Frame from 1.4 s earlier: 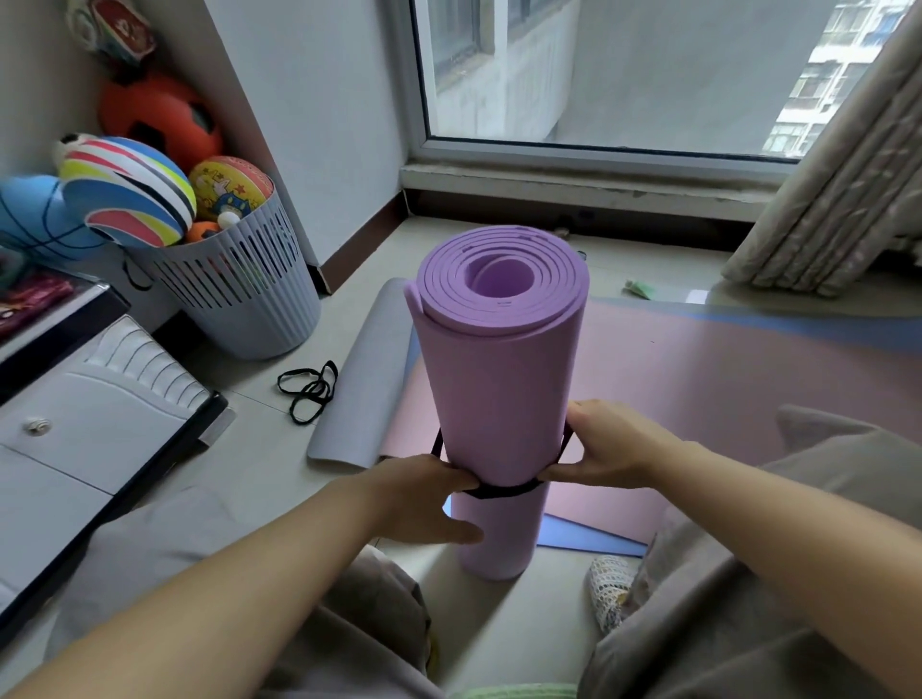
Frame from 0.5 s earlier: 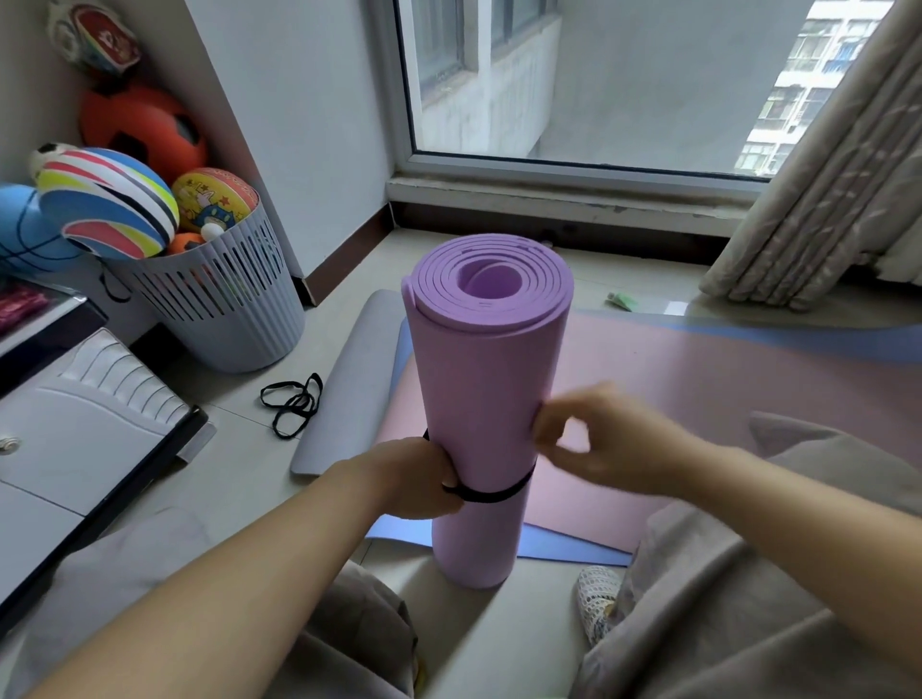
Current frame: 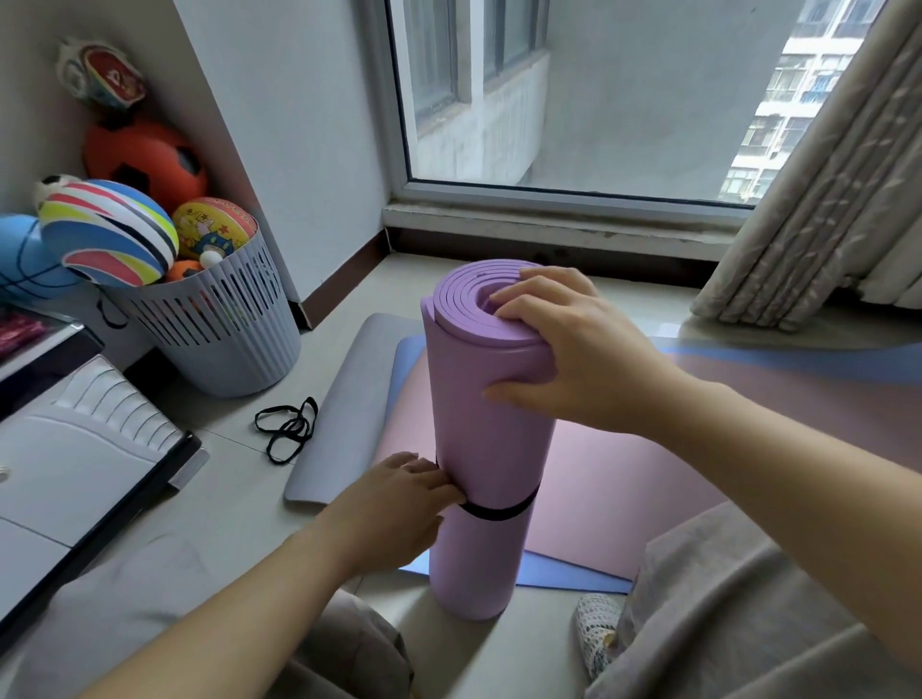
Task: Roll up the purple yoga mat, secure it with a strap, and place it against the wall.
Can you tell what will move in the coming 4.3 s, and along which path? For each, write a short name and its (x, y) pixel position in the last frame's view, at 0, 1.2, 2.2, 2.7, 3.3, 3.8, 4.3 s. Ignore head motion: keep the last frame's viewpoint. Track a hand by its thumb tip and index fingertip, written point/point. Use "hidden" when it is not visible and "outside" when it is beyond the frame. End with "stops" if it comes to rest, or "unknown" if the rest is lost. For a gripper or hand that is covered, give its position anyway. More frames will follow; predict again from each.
purple yoga mat: (487, 447) (482, 319) (479, 309) (473, 302) (414, 217) (396, 204) (400, 197)
black elastic strap: (496, 513) (468, 364) (471, 311) (468, 311) (411, 213) (391, 199) (393, 188)
left hand: (442, 521)/(463, 511) (520, 152)/(476, 98) (446, 126)/(455, 112) (443, 124)/(437, 124) (389, 64)/(386, 70) (374, 79)/(373, 74) (372, 74)/(369, 72)
right hand: (487, 389)/(492, 320) (538, 269)/(523, 198) (467, 176)/(463, 145) (464, 175)/(451, 144) (408, 103)/(399, 77) (379, 107)/(376, 86) (375, 94)/(376, 76)

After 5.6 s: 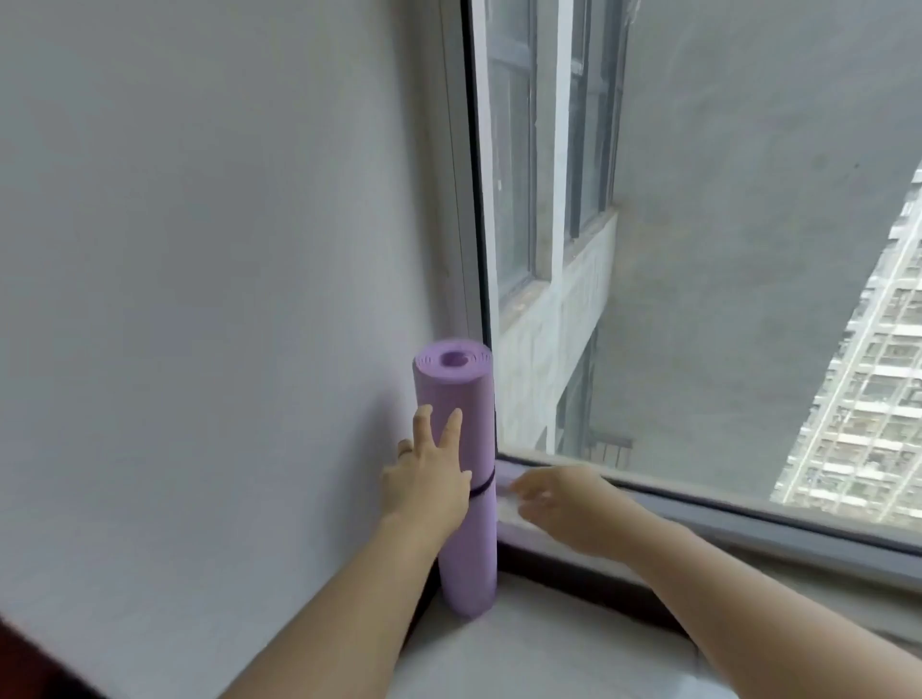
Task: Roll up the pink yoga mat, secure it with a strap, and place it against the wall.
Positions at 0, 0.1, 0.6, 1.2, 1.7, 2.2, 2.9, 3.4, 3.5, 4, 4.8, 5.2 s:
purple yoga mat: (464, 478) outside stops
black elastic strap: (481, 487) (464, 480) stops
left hand: (464, 464)/(452, 399) (485, 525)/(473, 459) outside outside unknown
right hand: (521, 501)/(507, 484) (556, 570)/(542, 555) outside outside outside outside unknown

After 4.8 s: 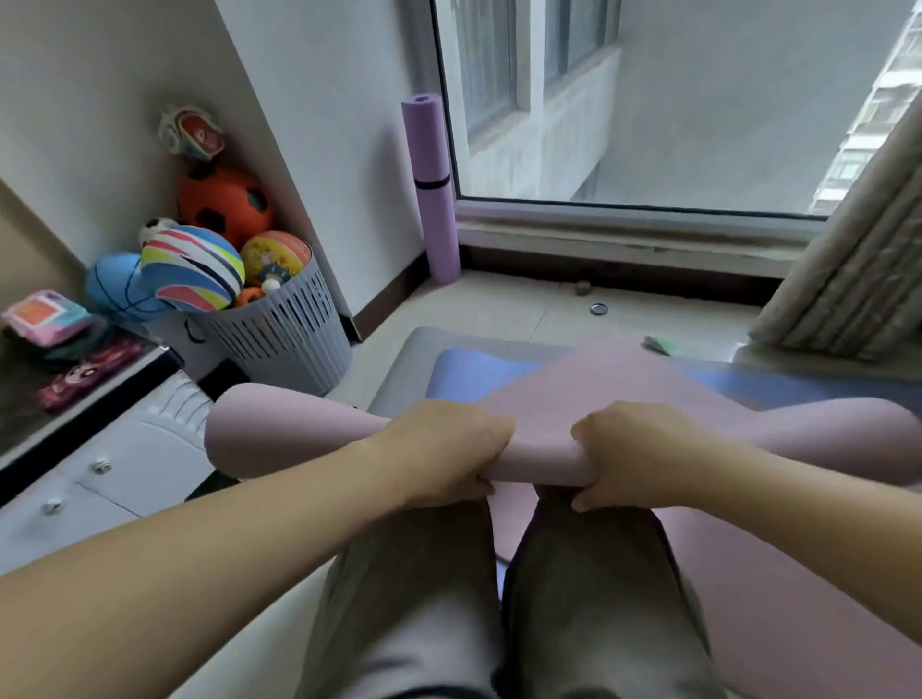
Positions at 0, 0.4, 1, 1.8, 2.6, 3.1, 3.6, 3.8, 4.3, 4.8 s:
pink yoga mat: (547, 447) (546, 503) (496, 543) (504, 518) (495, 524) (498, 427) (496, 442) (501, 467) (489, 594) (500, 585)
left hand: (494, 473)/(492, 440) (472, 560)/(467, 545) (423, 565)/(448, 552) (435, 536)/(453, 512) (429, 560)/(442, 535) (450, 436)/(451, 416) (451, 428)/(455, 405) (436, 472)/(450, 450) (407, 624)/(433, 584) (425, 632)/(444, 590)
right hand: (568, 499)/(588, 458) (563, 550)/(568, 506) (516, 563)/(516, 546) (532, 544)/(536, 516) (540, 548)/(531, 521) (536, 433)/(535, 414) (532, 455)/(523, 451) (525, 506)/(527, 462) (525, 653)/(522, 618) (524, 634)/(525, 574)

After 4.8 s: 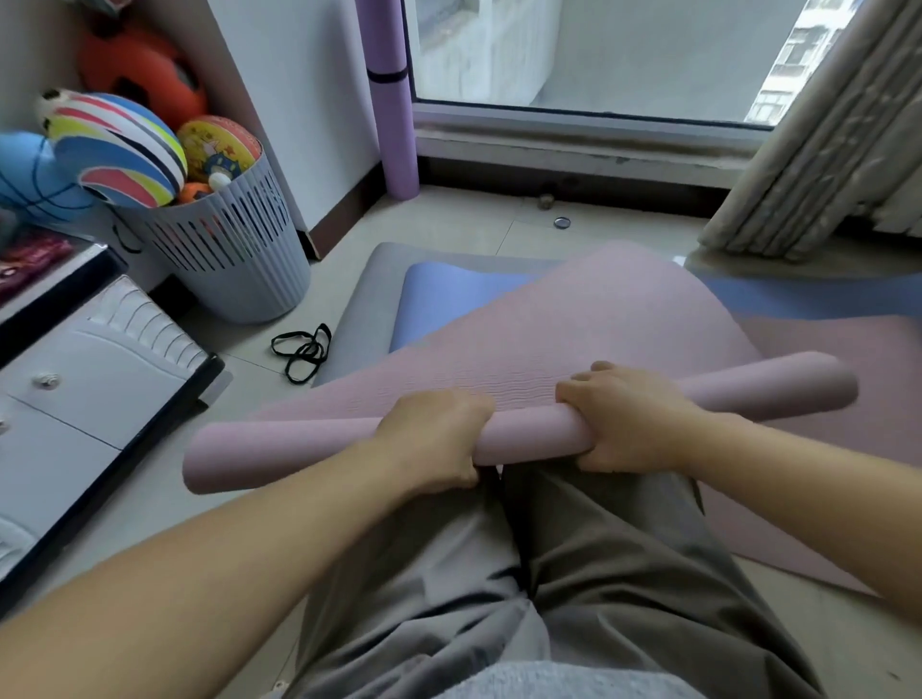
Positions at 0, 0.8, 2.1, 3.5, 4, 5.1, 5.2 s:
pink yoga mat: (529, 428) (522, 422) (529, 455) (542, 392) (535, 446) (533, 403) (527, 453)
left hand: (474, 462)/(486, 428) (486, 450)/(498, 401) (487, 491)/(512, 450) (500, 430)/(510, 374) (505, 474)/(527, 411) (496, 439)/(516, 380) (496, 493)/(529, 435)
right hand: (565, 452)/(559, 408) (541, 444)/(529, 398) (553, 504)/(543, 438) (553, 412)/(544, 354) (548, 485)/(540, 421) (541, 434)/(535, 368) (541, 492)/(526, 419)

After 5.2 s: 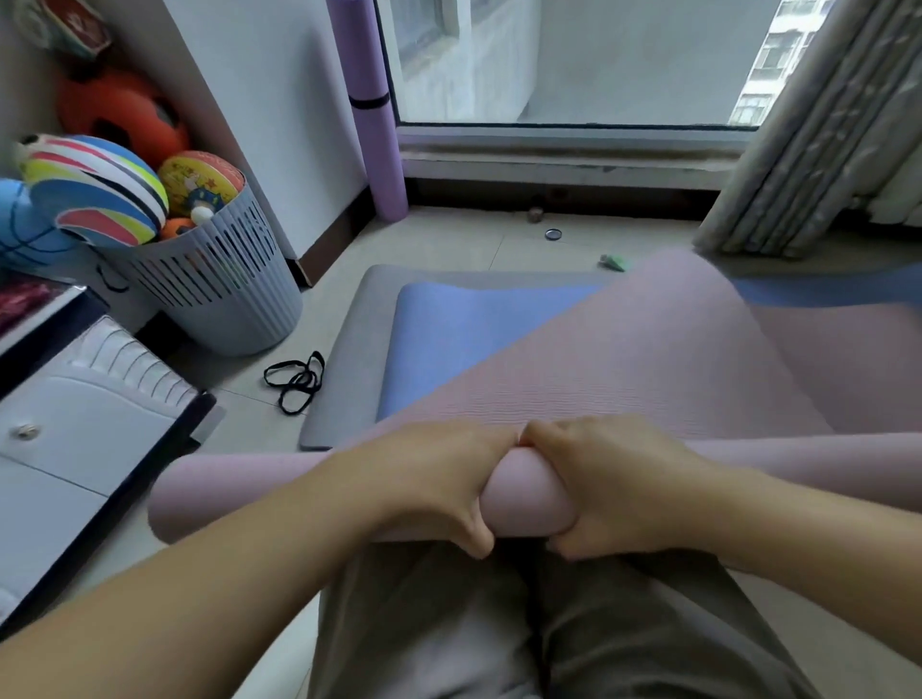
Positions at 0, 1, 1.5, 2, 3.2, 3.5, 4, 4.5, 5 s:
pink yoga mat: (523, 487) (520, 424) (519, 484) (529, 457) (484, 439) (488, 456) (490, 420) (505, 476) (503, 438)
left hand: (491, 535)/(524, 466) (479, 442)/(506, 360) (477, 527)/(505, 457) (499, 492)/(516, 406) (424, 467)/(466, 374) (432, 499)/(468, 413) (448, 450)/(469, 353) (453, 517)/(487, 423) (470, 468)/(497, 365)
right hand: (540, 532)/(520, 449) (536, 453)/(532, 393) (547, 544)/(520, 462) (544, 506)/(525, 415) (518, 487)/(483, 406) (525, 510)/(483, 390) (518, 470)/(505, 383) (532, 537)/(507, 429) (523, 490)/(494, 379)

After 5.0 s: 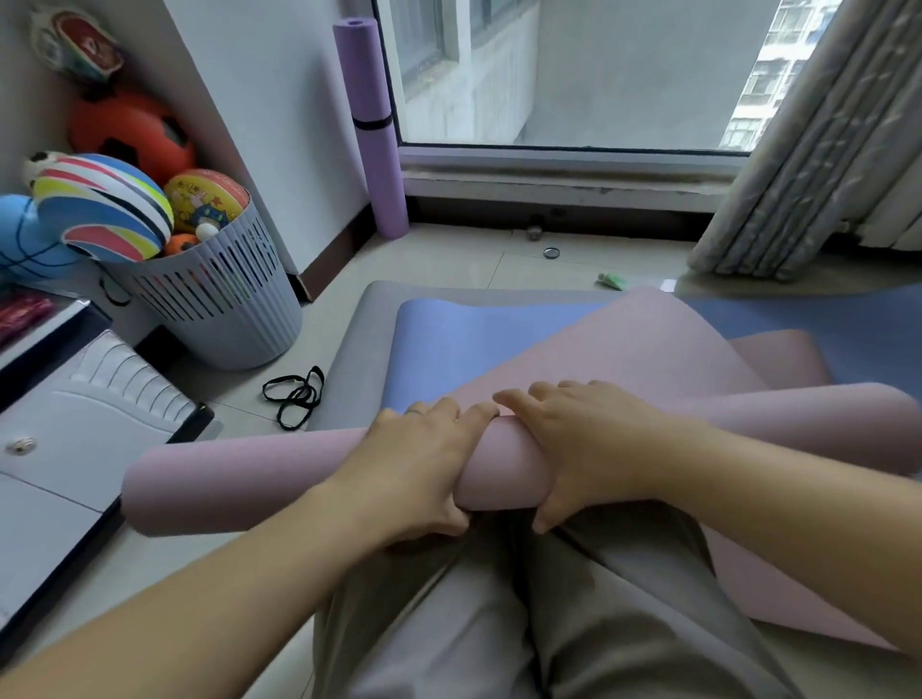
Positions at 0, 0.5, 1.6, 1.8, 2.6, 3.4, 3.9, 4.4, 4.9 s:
pink yoga mat: (507, 461) (515, 513) (534, 509) (528, 498) (521, 364) (510, 461) (506, 417) (525, 494) (522, 452)
left hand: (474, 491)/(501, 388) (485, 566)/(513, 475) (503, 547)/(534, 438) (498, 546)/(525, 453) (478, 396)/(512, 285) (500, 503)/(509, 410) (492, 453)/(496, 346) (509, 543)/(534, 433) (512, 497)/(529, 350)
right hand: (527, 513)/(498, 401) (544, 580)/(508, 481) (552, 572)/(518, 467) (553, 581)/(509, 425) (543, 403)/(535, 310) (535, 515)/(506, 403) (524, 463)/(511, 379) (536, 552)/(513, 431) (539, 515)/(519, 391)

